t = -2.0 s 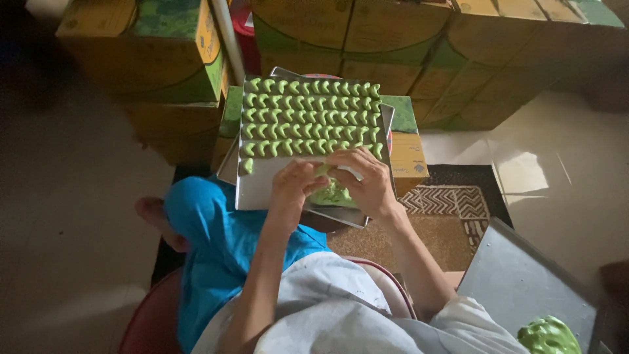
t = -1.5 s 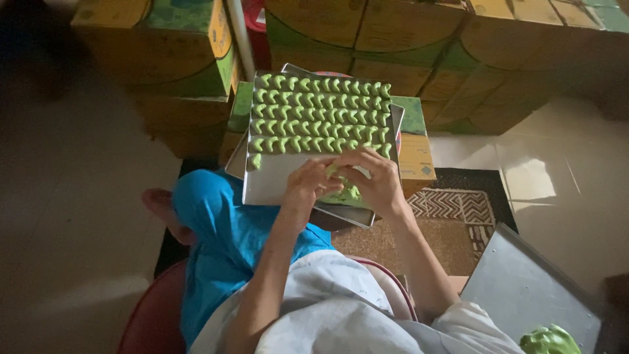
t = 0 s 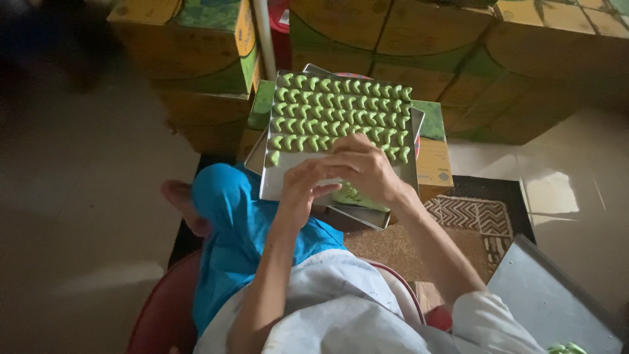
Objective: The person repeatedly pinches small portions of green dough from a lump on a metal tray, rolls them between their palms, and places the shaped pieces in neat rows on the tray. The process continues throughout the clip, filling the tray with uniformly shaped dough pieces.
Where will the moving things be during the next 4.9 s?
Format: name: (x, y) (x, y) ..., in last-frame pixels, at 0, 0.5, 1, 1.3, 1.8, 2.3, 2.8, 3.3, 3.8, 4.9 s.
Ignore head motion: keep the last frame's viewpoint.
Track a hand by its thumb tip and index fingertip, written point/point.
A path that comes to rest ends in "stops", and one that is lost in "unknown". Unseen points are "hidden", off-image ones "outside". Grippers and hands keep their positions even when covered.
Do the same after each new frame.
metal tray with rows of green dough: (341, 139) (341, 139) (341, 139) (341, 139) (345, 141) (346, 138) (355, 137) (362, 135) stops
lump of green dough: (358, 195) (358, 195) (358, 195) (358, 195) (369, 190) (374, 185) (389, 181) (405, 181) stops
small green dough piece: (316, 169) (288, 163) (285, 162) (291, 165) stops
left hand: (322, 163)/(330, 159) (233, 156)/(234, 143) (253, 159)/(244, 146) (268, 173)/(261, 147) (265, 192)/(264, 157) (265, 192)/(271, 158) (276, 192)/(278, 166) (353, 154)/(363, 134) (354, 168)/(361, 149) (376, 114)/(408, 102)
right hand: (330, 167)/(324, 159) (284, 162)/(278, 158) (284, 158)/(275, 153) (377, 135)/(376, 125) (416, 176)/(416, 162) (421, 174)/(421, 163) (435, 169)/(429, 155) (360, 199)/(361, 188) (359, 194)/(367, 192) (404, 153)/(403, 145)

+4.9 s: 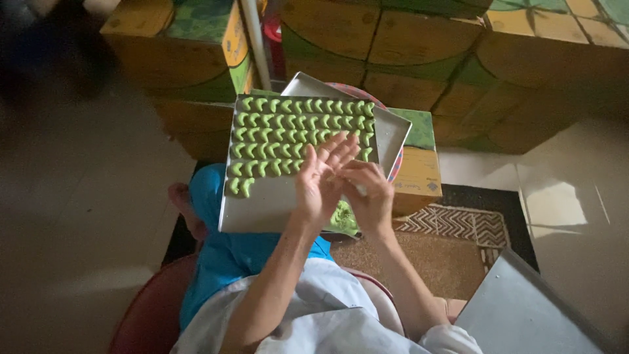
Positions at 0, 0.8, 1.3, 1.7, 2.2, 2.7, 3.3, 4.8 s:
small green dough piece: hidden hidden hidden hidden (296, 194) (298, 198) hidden (299, 207)
left hand: (303, 146)/(341, 132) (284, 153)/(326, 135) (264, 154)/(302, 132) (274, 154)/(312, 135) (269, 158)/(304, 142) (272, 155)/(311, 139) (282, 158)/(322, 141) (270, 154)/(309, 136)
right hand: (340, 181)/(336, 174) (322, 241)/(305, 186) (322, 259)/(304, 200) (319, 258)/(301, 196) (329, 218)/(322, 201) (339, 196)/(333, 188) (310, 236)/(292, 189) (317, 243)/(297, 194)

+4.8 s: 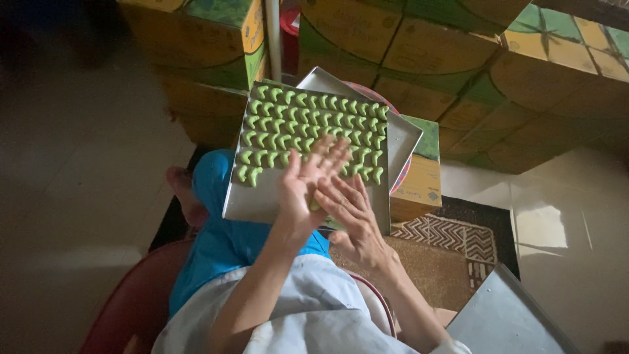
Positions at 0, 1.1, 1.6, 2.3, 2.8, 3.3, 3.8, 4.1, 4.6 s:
small green dough piece: (314, 204) hidden (315, 206) (306, 184) (279, 167) (261, 182) stops
left hand: (288, 147)/(329, 134) (293, 154)/(334, 142) (289, 150)/(336, 136) (302, 184)/(308, 187) (232, 168)/(234, 156) (214, 169)/(217, 157) (215, 169)/(217, 158) (261, 173)/(259, 162) (313, 207)/(322, 184)
right hand: (331, 242)/(314, 190) (319, 244)/(298, 196) (320, 207)/(312, 185) (314, 181)/(306, 171) (284, 166)/(278, 160) (263, 174)/(262, 173) (293, 168)/(285, 163) (331, 216)/(323, 196) (327, 208)/(322, 202)

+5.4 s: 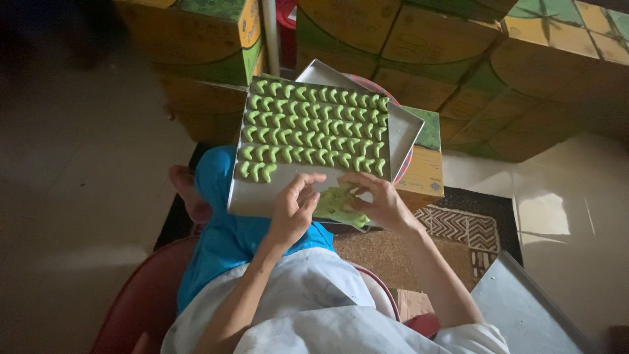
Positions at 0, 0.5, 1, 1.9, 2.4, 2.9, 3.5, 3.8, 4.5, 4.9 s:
small green dough piece: (351, 195) (358, 172) (328, 188) (308, 192) (314, 197) (314, 196) (315, 195) stops
left hand: (317, 194)/(324, 177) (314, 161)/(324, 149) (302, 144)/(338, 131) (293, 153)/(316, 145) (294, 152)/(325, 140) (288, 149)/(325, 135) (271, 144)/(310, 126) (289, 141)/(328, 124) (291, 143)/(334, 126) (281, 140)/(320, 120)
right hand: (346, 200)/(338, 181) (354, 184)/(354, 161) (328, 187)/(323, 182) (347, 194)/(340, 189) (319, 206)/(310, 184) (324, 245)/(308, 193) (324, 238)/(314, 190) (327, 244)/(314, 188) (333, 239)/(320, 183) (335, 236)/(319, 188)

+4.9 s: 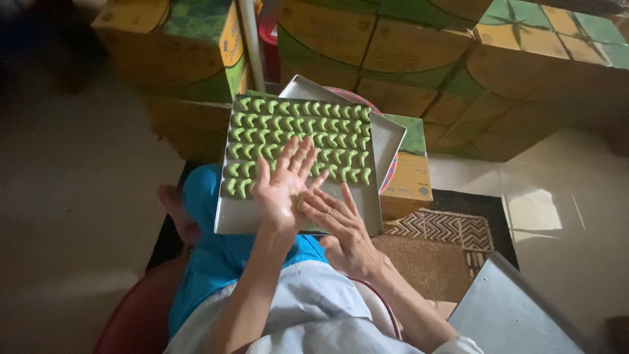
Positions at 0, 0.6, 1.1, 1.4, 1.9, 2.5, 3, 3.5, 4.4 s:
small green dough piece: (300, 205) (299, 204) (298, 203) (304, 194) (307, 181) (300, 183) (265, 185) (259, 192) (265, 191)
left hand: (260, 155)/(298, 134) (256, 159)/(298, 136) (266, 159)/(310, 139) (279, 157)/(312, 143) (305, 176)/(311, 175) (295, 172)/(298, 169) (205, 163)/(217, 148) (199, 166)/(212, 151) (246, 170)/(253, 158)
right hand: (318, 249)/(300, 202) (314, 255)/(293, 208) (313, 208)/(305, 181) (309, 199)/(307, 186) (312, 182)/(310, 168) (304, 173)/(297, 167) (267, 187)/(262, 183) (262, 192)/(256, 186) (293, 220)/(300, 216)

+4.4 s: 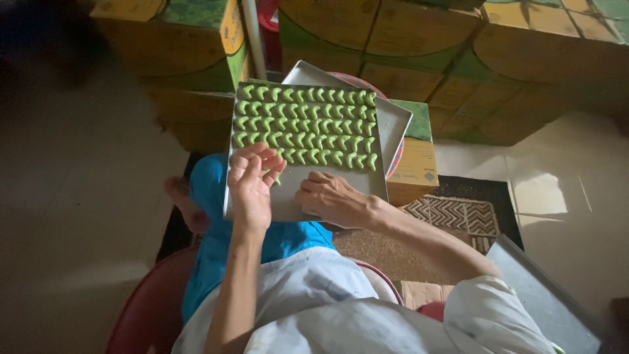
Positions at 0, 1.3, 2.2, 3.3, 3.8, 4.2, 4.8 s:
small green dough piece: hidden hidden hidden (307, 194) (311, 192) (323, 164) (315, 153)
left hand: (256, 157)/(262, 145) (288, 133)/(319, 113) (268, 137)/(305, 117) (275, 143)/(311, 124) (281, 139)/(319, 124) (311, 151)/(320, 160) (276, 147)/(281, 142)
right hand: (302, 207)/(309, 203) (327, 201)/(311, 164) (327, 241)/(302, 190) (333, 235)/(303, 179) (312, 196)/(307, 179) (326, 163)/(323, 154) (317, 151)/(311, 145)

